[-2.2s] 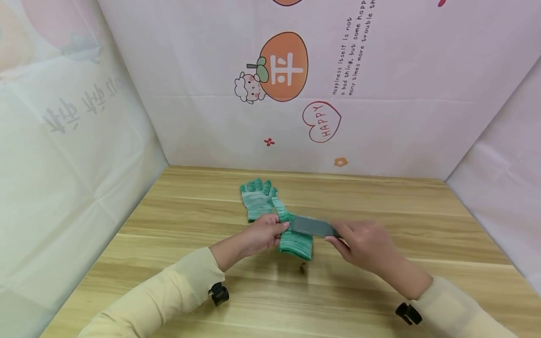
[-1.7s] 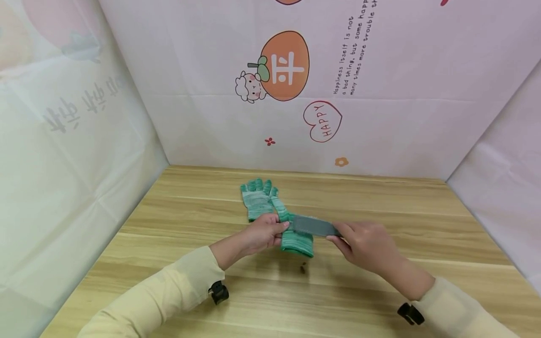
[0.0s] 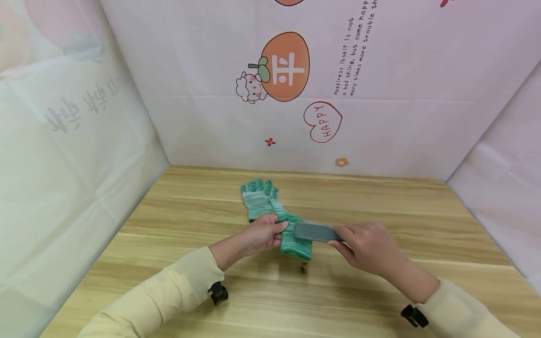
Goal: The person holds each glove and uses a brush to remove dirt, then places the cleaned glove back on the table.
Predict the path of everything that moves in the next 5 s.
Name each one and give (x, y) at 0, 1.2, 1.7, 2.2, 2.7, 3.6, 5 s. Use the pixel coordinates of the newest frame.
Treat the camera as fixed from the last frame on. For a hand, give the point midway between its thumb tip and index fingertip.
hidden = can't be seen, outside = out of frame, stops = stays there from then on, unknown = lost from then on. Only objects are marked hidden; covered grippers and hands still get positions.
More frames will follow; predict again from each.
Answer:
gray cleaning brush: (323, 234) (324, 228) (326, 229) (321, 231) (330, 230) (328, 227) (330, 243)

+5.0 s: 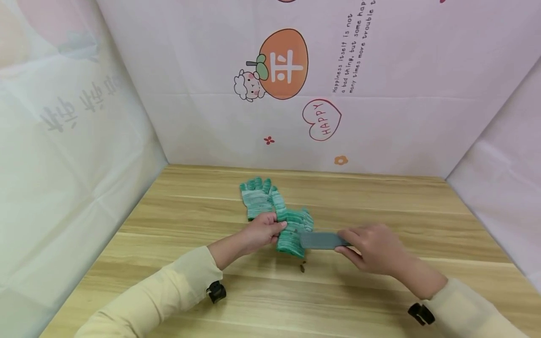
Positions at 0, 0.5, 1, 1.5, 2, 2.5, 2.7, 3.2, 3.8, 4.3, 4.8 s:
gray cleaning brush: (330, 241) (331, 219) (339, 219) (322, 230) (331, 228) (318, 234) (321, 238) (323, 237) (319, 229) (326, 227) (327, 223)
right hand: (343, 244) (346, 227) (353, 227) (336, 237) (344, 236) (333, 242) (335, 243) (336, 242) (336, 236) (341, 235) (343, 230)

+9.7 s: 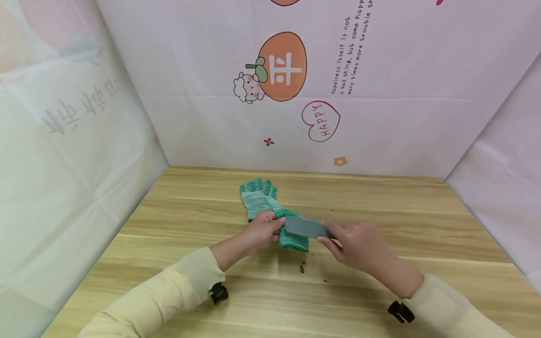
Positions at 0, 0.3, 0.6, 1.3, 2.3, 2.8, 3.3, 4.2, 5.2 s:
green knit glove: (292, 236) (288, 223) (291, 224) (290, 204) (302, 181) (297, 196) (295, 201) stops
gray cleaning brush: (313, 229) (314, 235) (322, 237) (335, 244) (338, 247) (339, 247) (343, 245) (362, 233) (366, 235)
left hand: (288, 223) (282, 222) (286, 221) (286, 200) (303, 175) (294, 190) (286, 196) (289, 207) (284, 193)
right hand: (330, 237) (329, 241) (337, 244) (348, 250) (349, 252) (350, 251) (354, 250) (377, 244) (380, 247)

